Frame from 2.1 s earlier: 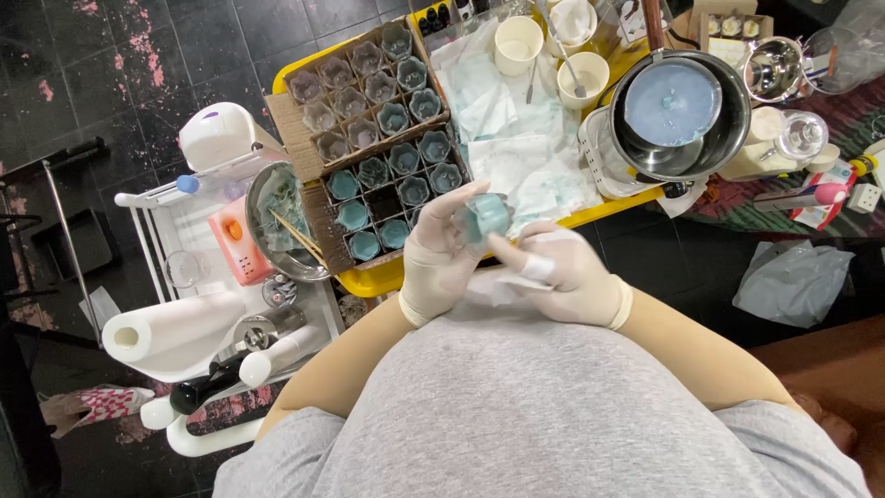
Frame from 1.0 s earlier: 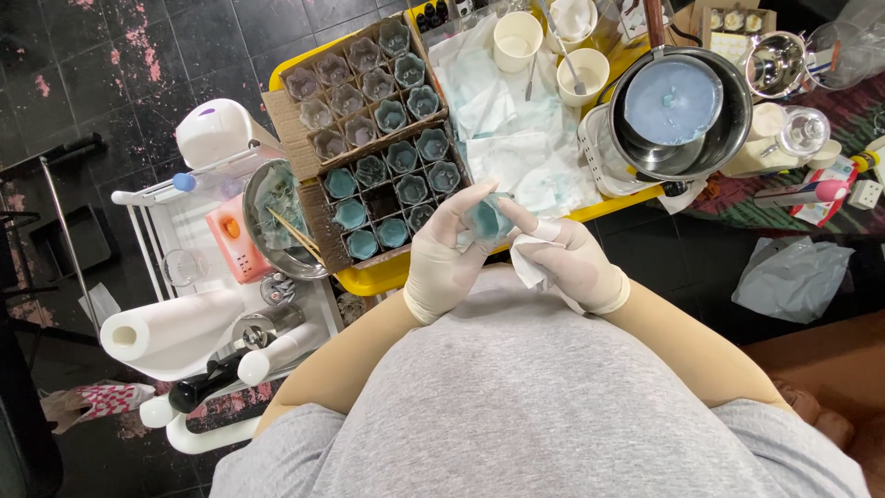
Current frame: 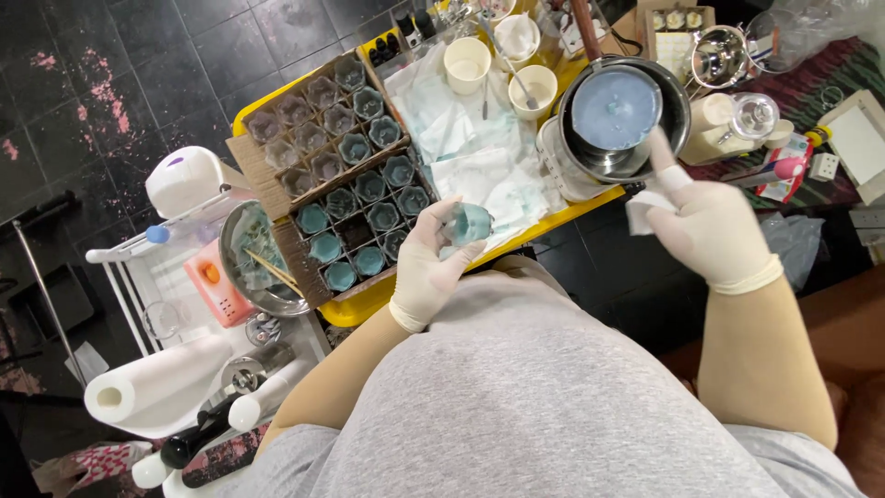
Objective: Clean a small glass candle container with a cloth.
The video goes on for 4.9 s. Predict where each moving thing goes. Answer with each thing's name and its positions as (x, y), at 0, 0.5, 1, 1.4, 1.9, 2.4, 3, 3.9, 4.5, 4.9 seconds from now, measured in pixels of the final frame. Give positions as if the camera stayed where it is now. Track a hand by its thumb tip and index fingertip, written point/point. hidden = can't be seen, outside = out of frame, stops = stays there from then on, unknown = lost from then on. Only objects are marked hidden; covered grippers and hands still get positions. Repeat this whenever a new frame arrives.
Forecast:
small faceted glass with blue wax: (469, 224) (466, 221) (460, 214) (460, 206) (459, 205) (466, 201) (469, 206) (474, 210) (493, 208) (555, 210)
white wiping cloth: (644, 212) (645, 188) (640, 190) (637, 200) (666, 202) (674, 206) (662, 194) (633, 183) (629, 180) (610, 191)
left hand: (481, 246)/(459, 200) (478, 241)/(461, 199) (474, 230)/(454, 192) (472, 221)/(454, 183) (472, 218)/(455, 181) (479, 215)/(461, 178) (483, 221)/(464, 180) (486, 225)/(468, 186) (511, 233)/(496, 175) (561, 241)/(587, 139)
right hand: (649, 207)/(655, 134) (640, 191)/(625, 125) (640, 192)/(610, 140) (637, 206)/(602, 163) (647, 163)/(598, 159) (657, 171)/(606, 173) (642, 175)/(639, 201) (632, 178)/(605, 136) (636, 175)/(607, 151) (620, 185)/(589, 152)

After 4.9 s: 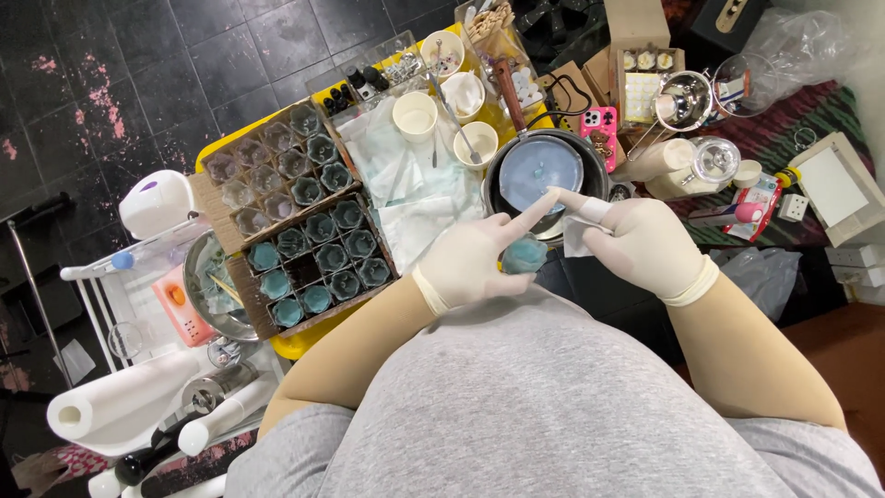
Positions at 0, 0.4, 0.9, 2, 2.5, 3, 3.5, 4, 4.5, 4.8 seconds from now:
small faceted glass with blue wax: (523, 255) (531, 248) (509, 232) (528, 241) (611, 227) (624, 217) (626, 202) (604, 182) stops
white wiping cloth: (577, 237) (587, 238) (575, 227) (566, 254) (624, 265) (628, 257) (629, 244) (615, 223) stops
left hand: (528, 284)/(553, 188) (539, 274)/(555, 181) (496, 233)/(536, 178) (529, 274)/(504, 152) (533, 257)/(524, 176) (519, 254)/(510, 199) (503, 251)/(494, 209) (499, 227)/(500, 191) (438, 211)/(480, 196) (391, 192)/(478, 191)
right hand: (586, 231)/(557, 198) (588, 239)/(559, 195) (581, 225)/(562, 166) (547, 283)/(533, 223) (610, 234)/(597, 205) (634, 214)/(608, 201) (646, 195)/(611, 190) (610, 170)/(587, 174) (621, 166)/(590, 170) (627, 173)/(594, 174)

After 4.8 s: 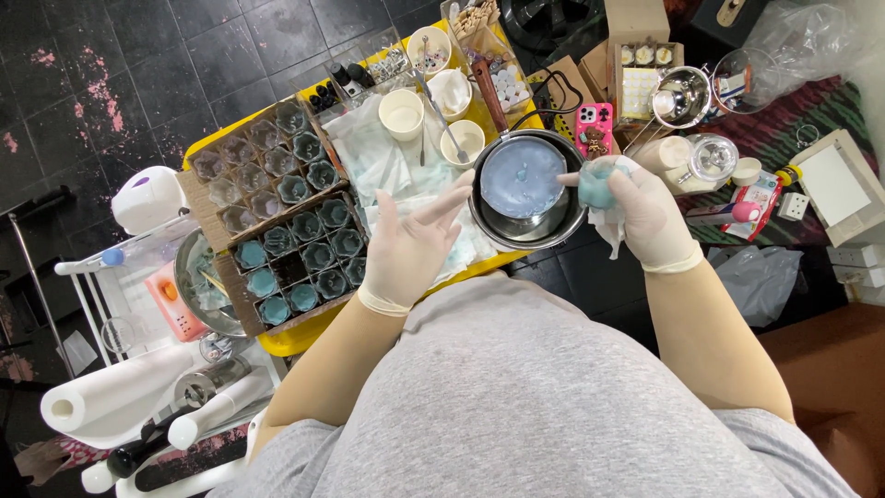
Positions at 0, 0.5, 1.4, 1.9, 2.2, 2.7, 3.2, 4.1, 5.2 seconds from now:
small faceted glass with blue wax: (600, 184) (505, 252) (396, 271) (411, 270) (395, 267) (408, 269) (412, 267) (394, 259) (356, 253)
white wiping cloth: (607, 225) (544, 284) (478, 269) (426, 256) (414, 277) (419, 245) (452, 242) (448, 239) (404, 267)
left hand: (378, 188)/(467, 188) (473, 294)/(425, 197) (428, 293)/(347, 217) (434, 285)/(378, 207) (422, 292)/(399, 214) (434, 292)/(377, 212) (428, 296)/(378, 206) (431, 274)/(370, 218) (355, 263)/(349, 228)
right hand: (617, 171)/(585, 172) (518, 269)/(480, 236) (465, 285)/(435, 229) (417, 264)/(404, 259) (437, 284)/(413, 273) (456, 269)/(422, 242) (462, 243)/(432, 230) (449, 212)/(434, 228) (425, 275)/(392, 270)

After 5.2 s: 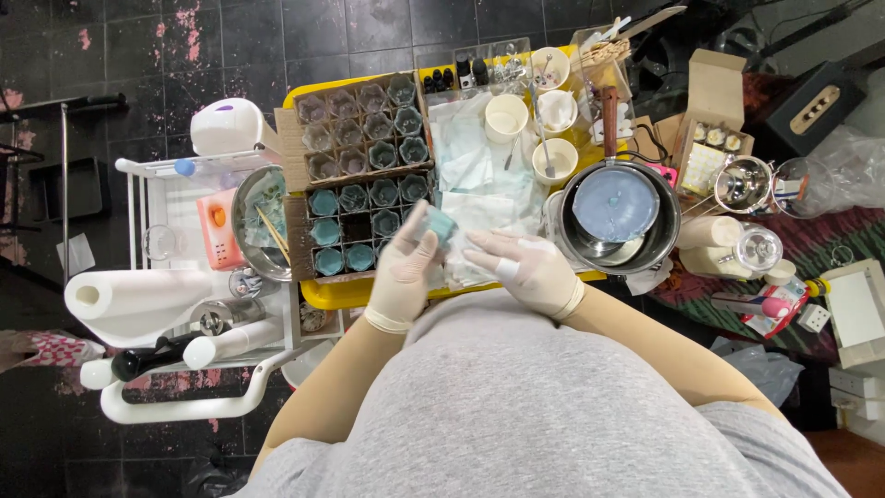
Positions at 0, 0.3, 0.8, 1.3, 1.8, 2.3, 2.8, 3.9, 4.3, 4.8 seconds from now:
small faceted glass with blue wax: (437, 225) (351, 224) (346, 229) stops
small faceted glass with blue wax: (359, 257) (359, 257) (359, 257) (359, 257) (347, 254) (352, 245) (429, 246) (473, 233) stops
white wiping cloth: (477, 252) (489, 240) (481, 238) (477, 236) (474, 237) (472, 248) (475, 270) (509, 275) stops
left hand: (432, 235)/(428, 202) (375, 231)/(329, 192) (371, 231)/(316, 200) (361, 264)/(328, 247) (357, 265)/(332, 256) (354, 260)/(332, 238) (434, 276)/(424, 220) (482, 260)/(467, 209) stops
right hand: (493, 265)/(467, 251) (484, 243)/(478, 240) (490, 242)/(480, 239) (487, 241)/(477, 244) (487, 243)/(478, 250) (475, 250)/(460, 251) (486, 265)/(459, 236) (513, 271)/(494, 213) (510, 273)/(489, 217) (507, 272)/(483, 223)

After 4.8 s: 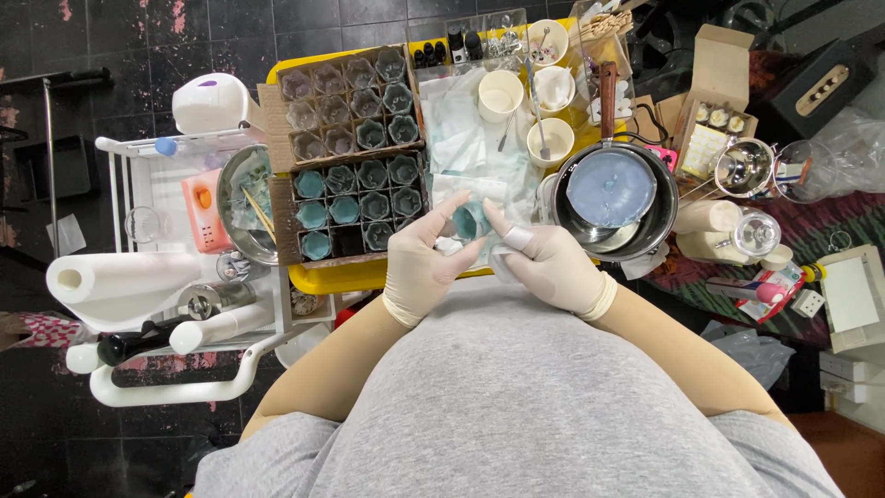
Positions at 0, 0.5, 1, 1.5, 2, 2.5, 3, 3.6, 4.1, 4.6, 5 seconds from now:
small faceted glass with blue wax: (470, 220) (472, 219) (491, 219) (511, 223) (501, 228) (503, 232) (503, 236) (515, 244) (505, 229) (492, 221) (505, 218)
white wiping cloth: (502, 261) (494, 263) (564, 272) hidden hidden hidden hidden (633, 281) (551, 282) (522, 275) (527, 276)
small crumpled tissue piece: (448, 246) (448, 244) (468, 240) (487, 236) (475, 239) (478, 243) (478, 247) (490, 255) (473, 245) (469, 240) (477, 237)
left hand: (481, 242)/(467, 193) (481, 237)/(467, 190) (500, 236)/(492, 189) (518, 240)/(516, 193) (503, 241)/(505, 195) (506, 243)/(509, 198) (505, 247)/(510, 201) (516, 275)/(524, 213) (510, 258)/(504, 201) (507, 243)/(494, 188) (511, 241)/(500, 184)
right hand: (506, 256)/(483, 205) (496, 261)/(471, 213) (571, 269)/(535, 212) (639, 270)/(631, 207) (633, 266)/(624, 210) (630, 273)/(621, 224) (641, 252)/(630, 203) (655, 274)/(633, 228) (556, 272)/(549, 201) (529, 267)/(512, 200) (529, 267)/(505, 215)

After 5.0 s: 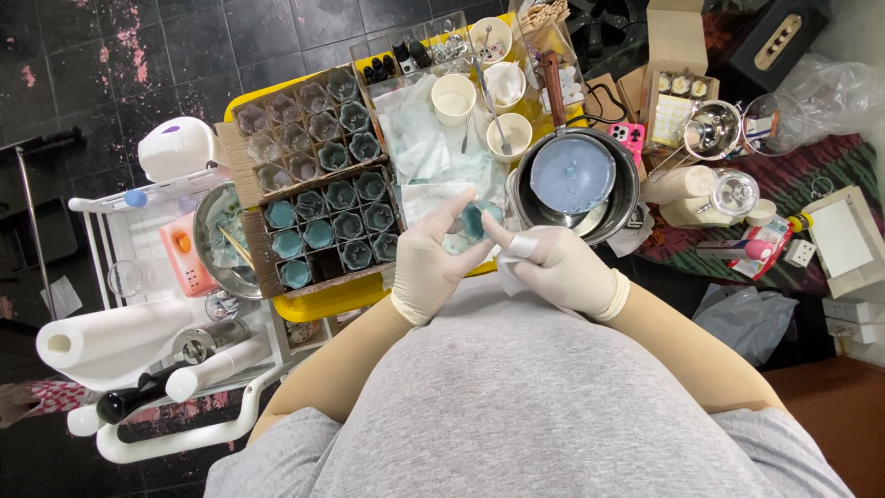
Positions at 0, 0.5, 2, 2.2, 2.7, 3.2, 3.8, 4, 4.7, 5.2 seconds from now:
small faceted glass with blue wax: (480, 220) (471, 228) (484, 244) (478, 228) (469, 226) (479, 235) (478, 245) (474, 250) (460, 242) (462, 252)
white wiping cloth: (510, 274) (621, 243) (586, 277) (540, 272) (505, 276) (560, 265) (556, 264) (545, 267) (549, 249) hidden
left hand: (488, 242)/(469, 188) (480, 245)/(464, 197) (493, 274)/(496, 207) (487, 254)/(475, 187) (481, 245)/(463, 184) (490, 262)/(483, 204) (487, 276)/(490, 220) (480, 275)/(474, 196) (467, 272)/(466, 214) (466, 281)/(470, 226)
right hand: (512, 265)/(479, 217) (621, 231)/(623, 168) (589, 266)/(563, 196) (544, 274)/(516, 203) (510, 282)/(475, 215) (550, 259)/(520, 216) (553, 255)/(523, 214) (544, 258)/(516, 222) (552, 241)/(533, 196) (615, 242)/(609, 176)

